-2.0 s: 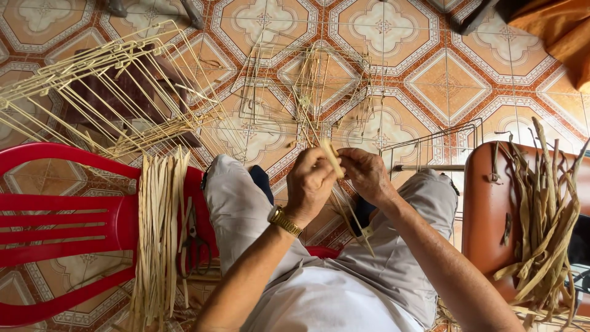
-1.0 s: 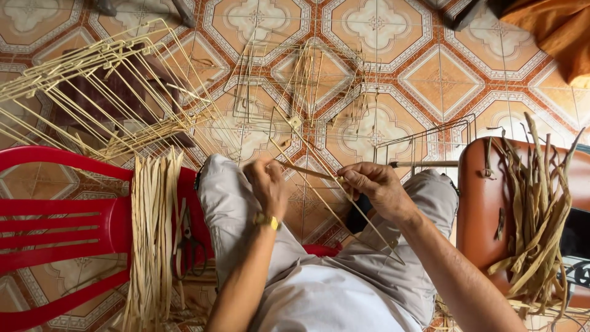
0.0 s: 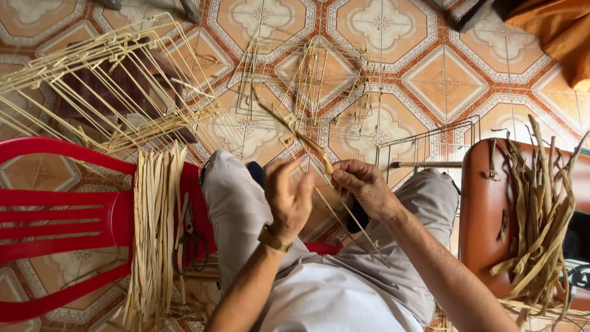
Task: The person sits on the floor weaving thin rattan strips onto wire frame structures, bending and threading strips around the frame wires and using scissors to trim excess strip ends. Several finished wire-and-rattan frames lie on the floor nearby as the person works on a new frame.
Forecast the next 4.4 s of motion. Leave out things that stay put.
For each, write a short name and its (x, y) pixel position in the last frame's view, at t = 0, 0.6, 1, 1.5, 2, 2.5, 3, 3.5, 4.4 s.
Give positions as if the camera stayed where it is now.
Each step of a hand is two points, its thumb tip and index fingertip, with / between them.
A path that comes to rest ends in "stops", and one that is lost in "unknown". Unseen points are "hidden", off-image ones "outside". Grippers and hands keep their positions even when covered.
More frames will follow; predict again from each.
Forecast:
cream wire frame with tabs: (327, 187) (316, 191) (312, 196) (311, 188) (312, 188) (315, 186) (323, 185) (332, 178) (336, 185)
tan rattan strip: (304, 140) (298, 179) (296, 188) (285, 213) (300, 150) (314, 149) (331, 156) (280, 155) (334, 169)
left hand: (302, 170)/(300, 162) (276, 171)/(268, 172) (277, 181)/(259, 187) (274, 229)/(283, 224) (283, 171)/(281, 164) (316, 175)/(314, 169) (316, 176)/(320, 176) (234, 155)/(231, 159) (322, 159)/(321, 168)
right hand: (337, 172)/(331, 172) (320, 178)/(314, 181) (324, 171)/(309, 175) (319, 183)/(313, 175) (320, 177)/(319, 170) (323, 175)/(320, 171) (327, 170)/(328, 174) (346, 169)/(339, 167) (347, 169)/(343, 170)

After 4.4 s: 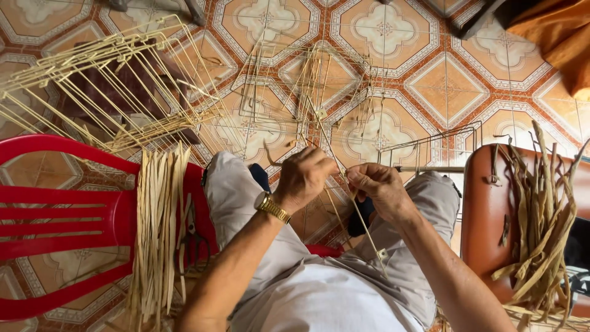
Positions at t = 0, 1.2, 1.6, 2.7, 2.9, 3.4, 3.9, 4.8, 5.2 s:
cream wire frame with tabs: (341, 186) (328, 183) (324, 185) (329, 180) (327, 180) (327, 186) (329, 185) (341, 180) (342, 180)
tan rattan strip: (339, 170) (303, 167) (321, 166) (289, 152) (284, 154) (319, 145) (326, 152) (318, 183) (356, 224)
left hand: (326, 160)/(326, 169) (292, 184)/(292, 157) (317, 158)/(321, 156) (259, 138)/(253, 143) (243, 149)/(244, 148) (309, 155)/(314, 153) (321, 161)/(323, 155) (305, 201)/(310, 196) (351, 261)/(357, 252)
right hand: (352, 170)/(348, 172) (333, 172)/(328, 178) (328, 176)/(323, 184) (322, 180)/(324, 170) (330, 174)/(328, 169) (328, 173)/(329, 174) (332, 174)/(332, 174) (354, 177)/(349, 164) (358, 175)/(353, 157)

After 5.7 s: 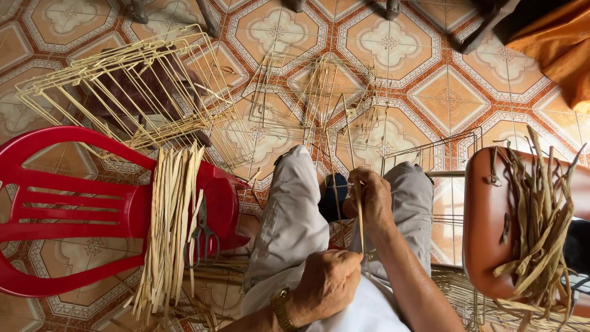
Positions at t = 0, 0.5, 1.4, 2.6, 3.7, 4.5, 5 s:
tan rattan strip: (360, 226) (368, 232) (371, 237) (369, 236) (366, 238) (358, 237) (359, 240)
black-handled scissors: (202, 229) (202, 229) (210, 236) (315, 200) (200, 225) (196, 246) (196, 246)
left hand: (358, 264)/(357, 260) (243, 237)/(242, 231) (217, 234)/(215, 235) (299, 222)/(316, 208) (209, 238)/(201, 231) (368, 215)/(359, 224) (368, 223)/(358, 230)
right hand: (365, 171)/(352, 177) (364, 165)/(356, 164) (372, 171)/(357, 170) (368, 172)/(357, 182) (361, 167)/(349, 176) (371, 174)/(356, 176) (357, 175)/(357, 188)

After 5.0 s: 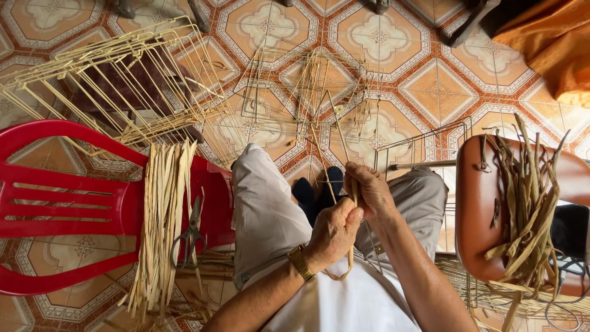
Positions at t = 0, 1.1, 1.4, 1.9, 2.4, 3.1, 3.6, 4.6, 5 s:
cream wire frame with tabs: (343, 179) (342, 187) (341, 186) (344, 184) (334, 180) (350, 172) (355, 162) (346, 169) (345, 169)
tan rattan strip: (352, 226) (341, 226) (337, 225) (336, 224) (336, 222) (385, 217) (406, 200) (423, 198) (415, 205)
black-handled scissors: (191, 232) (191, 232) (191, 232) (191, 232) (191, 232) (194, 231) (202, 223) (328, 206) (334, 188)
left hand: (361, 208)/(351, 215) (349, 215)/(340, 226) (347, 214)/(339, 224) (345, 212)/(339, 220) (336, 220)/(342, 223) (207, 256)/(198, 249) (206, 247)/(198, 239) (331, 221)/(344, 215) (336, 202)/(349, 197)
right hand: (349, 164)/(349, 176) (352, 170)/(344, 186) (361, 168)/(343, 175) (353, 163)/(343, 178) (337, 202)/(354, 167) (367, 168)/(366, 158) (378, 157)/(373, 146) (387, 164)/(372, 162) (378, 169)/(364, 168)

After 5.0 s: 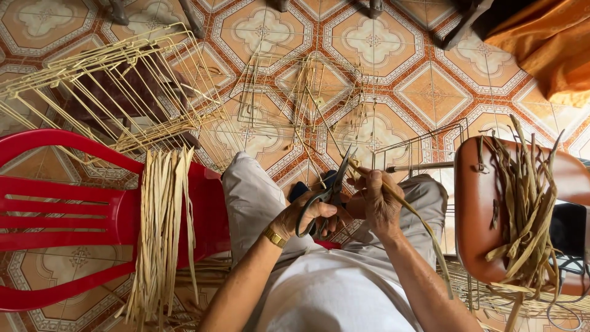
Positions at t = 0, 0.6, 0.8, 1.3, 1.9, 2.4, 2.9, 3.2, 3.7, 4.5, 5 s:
cream wire frame with tabs: (341, 173) (340, 171) (336, 173) (335, 175) (331, 72) (323, 88) (306, 95) stops
tan rattan strip: (411, 208) (407, 209) (418, 203) (375, 245) (430, 96) (399, 82) (371, 107) (373, 121) (286, 143) (512, 205) hidden
black-handled scissors: (330, 194) (331, 192) (302, 173) (302, 141) (234, 158) (212, 200) (186, 243) (179, 231) (190, 209) stops
left hand: (332, 207)/(345, 201) (338, 208)/(347, 200) (322, 185)/(319, 171) (322, 151)/(316, 137) (254, 165)/(249, 154) (233, 210)/(231, 199) (189, 258)/(174, 243) (187, 243)/(168, 231) (298, 152)/(304, 158) (274, 145)/(279, 148) (250, 166)/(256, 167)
right hand: (373, 173)/(360, 172) (377, 175)/(360, 176) (383, 174)/(364, 175) (365, 234)/(355, 226) (380, 74)/(365, 92) (370, 86)/(363, 96) (359, 106)/(353, 113) (368, 135)/(365, 130) (311, 184)/(310, 197) (500, 213)/(518, 219) (402, 212)/(427, 197)

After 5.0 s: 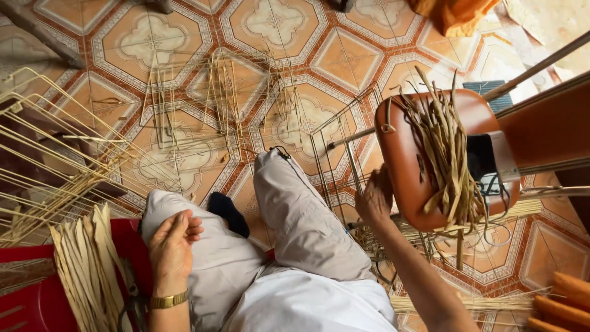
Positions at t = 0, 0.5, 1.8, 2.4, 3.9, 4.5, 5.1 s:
bare rectangular wire frame: hidden hidden (342, 141) (297, 79) hidden (261, 166) (259, 186)
pale flat rattan strip: hidden hidden hidden (106, 265) outside (193, 199) (237, 169)
left hand: (181, 216)/(189, 214) (176, 226)/(185, 221) (115, 285)/(109, 286) (115, 267)/(111, 269) outside (197, 184)/(205, 187) (244, 137)/(251, 135)
right hand: (352, 193)/(369, 171) (360, 181)/(386, 167) (345, 167)/(342, 164) (345, 117)/(340, 119) unknown

